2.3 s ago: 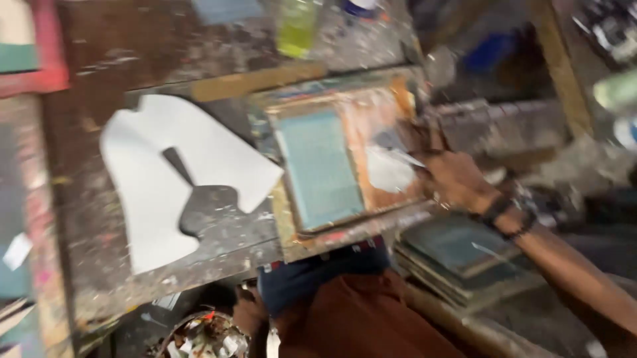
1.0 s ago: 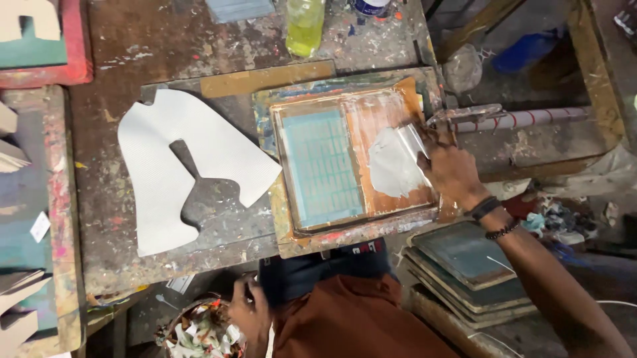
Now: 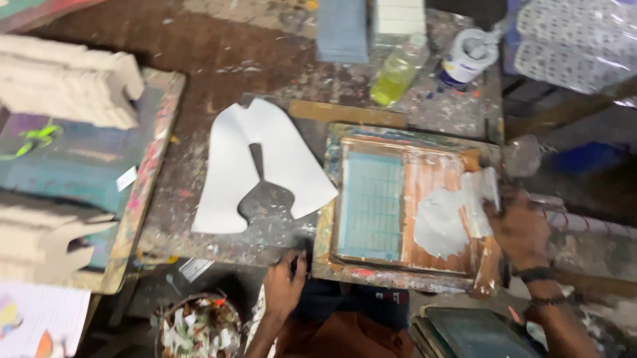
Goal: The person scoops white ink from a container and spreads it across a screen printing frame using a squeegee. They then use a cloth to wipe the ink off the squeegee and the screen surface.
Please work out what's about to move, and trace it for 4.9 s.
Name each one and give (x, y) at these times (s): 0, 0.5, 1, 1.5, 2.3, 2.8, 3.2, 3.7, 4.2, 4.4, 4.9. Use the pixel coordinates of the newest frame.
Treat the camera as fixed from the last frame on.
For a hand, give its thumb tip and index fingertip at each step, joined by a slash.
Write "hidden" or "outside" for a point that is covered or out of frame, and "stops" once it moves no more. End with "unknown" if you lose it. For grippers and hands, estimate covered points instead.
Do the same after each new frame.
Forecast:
metal squeegee: (481, 201) (482, 201) (475, 203) (453, 205) (453, 213) (462, 211) (479, 206) (473, 205) stops
white shoe-upper cutout: (258, 161) (263, 161) (214, 192) (209, 186) stops
left hand: (300, 255)/(298, 254) (245, 195)/(209, 182) (164, 218)/(144, 194) (285, 117)/(277, 99) (424, 186)/(430, 184) (431, 185)/(438, 180) (463, 171)/(464, 173) (451, 174)/(455, 175) (448, 176)/(446, 177) stops
right hand: (484, 205)/(505, 195) (489, 201)/(510, 199) (480, 209)/(497, 199) (481, 225)/(499, 214) (492, 255)/(501, 241) (505, 274)/(513, 262) (514, 284)/(522, 274) (518, 289)/(525, 278) (518, 289)/(526, 279) (520, 288)/(528, 278) (523, 290)/(531, 280)

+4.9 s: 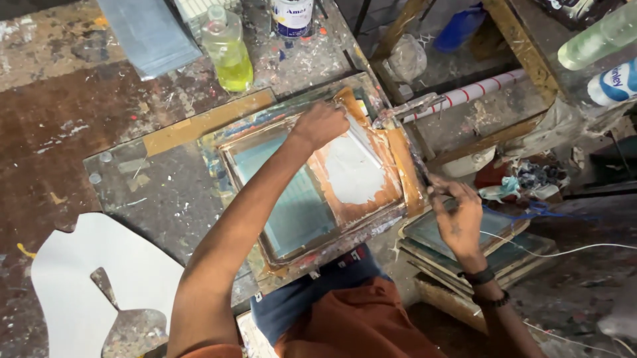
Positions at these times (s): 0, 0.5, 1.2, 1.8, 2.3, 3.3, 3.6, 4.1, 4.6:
metal squeegee: (362, 141) (362, 144) (369, 145) (365, 145) (364, 136) (365, 125) (388, 112) (383, 122) (378, 126)
left hand: (332, 125)/(330, 128) (334, 125)/(331, 128) (343, 121)/(341, 123) (337, 119)/(343, 113) (331, 125)/(345, 106) (156, 296)/(136, 282) (157, 329)/(138, 325) (155, 331)/(127, 332) (146, 340)/(137, 333)
right hand: (432, 192)/(434, 180) (428, 190)/(426, 175) (375, 127)/(373, 119) (354, 126)/(356, 117) (364, 117)/(363, 111) (368, 110)/(373, 103) (391, 89)/(388, 84) (388, 99)/(391, 92) (385, 102)/(385, 93)

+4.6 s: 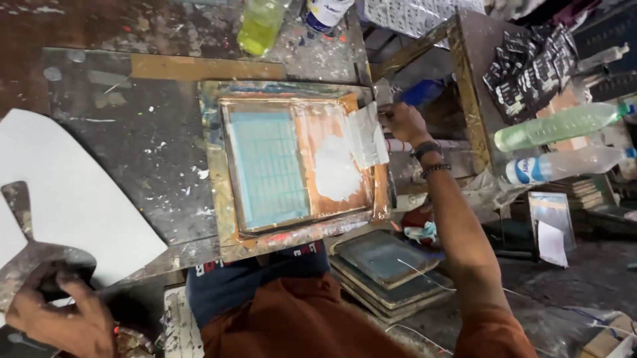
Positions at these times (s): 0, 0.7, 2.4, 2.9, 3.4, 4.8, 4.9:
cream rag with neon green strip: hidden hidden outside outside outside (322, 288) (332, 274)
left hand: (66, 281)/(54, 272) (72, 280)/(60, 277) outside outside outside (294, 272)/(298, 267) (301, 269)/(301, 265)

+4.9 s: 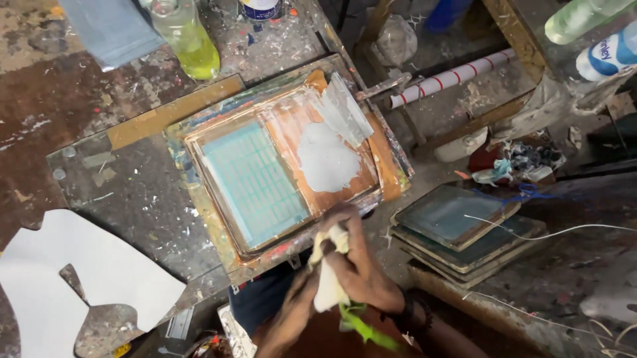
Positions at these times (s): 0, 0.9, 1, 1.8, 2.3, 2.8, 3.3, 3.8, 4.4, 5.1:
metal squeegee: (345, 110) (345, 110) (345, 110) (337, 125) (302, 122) (308, 125) (317, 122) (330, 125) (343, 132) (329, 136)
cream rag with neon green strip: (332, 273) (365, 198) (391, 195) (432, 197) (408, 155) (373, 126) (371, 120) (451, 88) (470, 122) (346, 116)
left hand: (310, 271)/(319, 264) (344, 215)/(348, 187) (362, 223)/(380, 189) (317, 113)/(326, 102) (287, 121)/(284, 113) (289, 139)/(293, 124) (287, 132)/(300, 122) (276, 134)/(297, 138) (299, 144)/(313, 123) (294, 132)/(310, 113)
right hand: (330, 252)/(326, 230) (357, 217)/(355, 187) (380, 204)/(372, 182) (454, 188)/(436, 178) (420, 150)/(416, 134) (386, 124)/(377, 96) (369, 115)/(355, 86) (462, 78)/(448, 55) (497, 103)/(487, 91) (342, 128)/(329, 108)

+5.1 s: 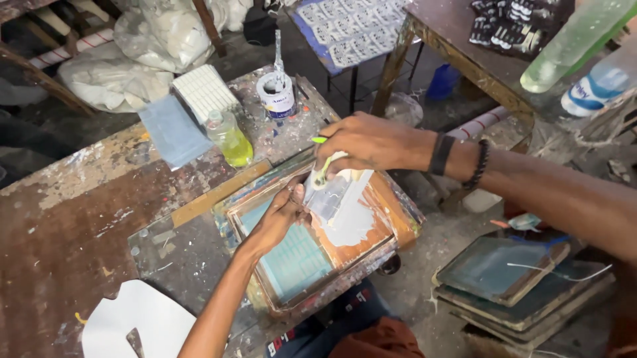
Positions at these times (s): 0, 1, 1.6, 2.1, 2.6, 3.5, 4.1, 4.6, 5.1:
metal squeegee: (333, 189) (334, 181) (331, 184) (316, 154) (336, 150) (316, 162) (317, 163) (313, 168) (321, 167)
cream rag with neon green strip: (331, 167) (331, 161) (333, 163) (344, 130) (353, 138) (353, 144) (347, 143) (360, 129) (427, 157)
left hand: (301, 187)/(315, 173) (313, 188)/(312, 165) (313, 194)/(313, 168) (312, 188)/(296, 155) (321, 158)/(321, 151) (289, 174)/(283, 131) (304, 174)/(289, 184) (293, 181)/(281, 197) (301, 184)/(288, 196)
right hand: (329, 176)/(319, 164) (334, 151)/(321, 150) (340, 149)/(334, 145) (351, 130)/(337, 119) (347, 139)/(339, 122) (354, 141)/(340, 131) (347, 139)/(330, 134) (367, 135)/(349, 123) (444, 150)/(428, 145)

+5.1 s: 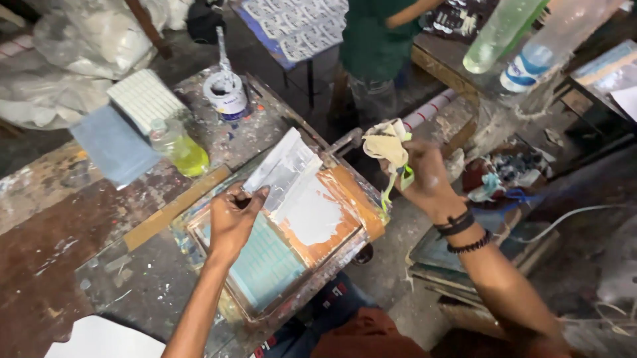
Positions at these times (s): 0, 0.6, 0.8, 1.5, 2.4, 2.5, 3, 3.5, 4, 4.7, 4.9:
metal squeegee: (284, 171) (305, 178) (312, 176) (295, 170) (299, 173) (302, 175) (311, 183) (309, 183) (291, 180) stops
cream rag with neon green strip: (388, 149) (376, 163) (349, 145) (310, 155) (365, 154) (369, 156) (347, 160) (330, 160) (311, 182) (343, 137) (339, 128)
left hand: (265, 191)/(252, 206) (291, 202)/(284, 196) (298, 204)/(290, 201) (291, 202)/(279, 179) (284, 197)/(279, 182) (285, 199)/(280, 183) (297, 210)/(291, 193) (300, 218)/(291, 194) (287, 216)/(278, 190) (282, 206)/(277, 190) (283, 208)/(277, 190)
right hand: (403, 140)/(387, 137) (377, 169)/(381, 146) (352, 154)/(353, 125) (315, 165)/(315, 145) (375, 157)/(366, 142) (378, 163)/(364, 147) (339, 174)/(338, 158) (323, 158)/(326, 138) (308, 182)/(299, 163) (349, 138)/(346, 120) (344, 134)/(349, 124)

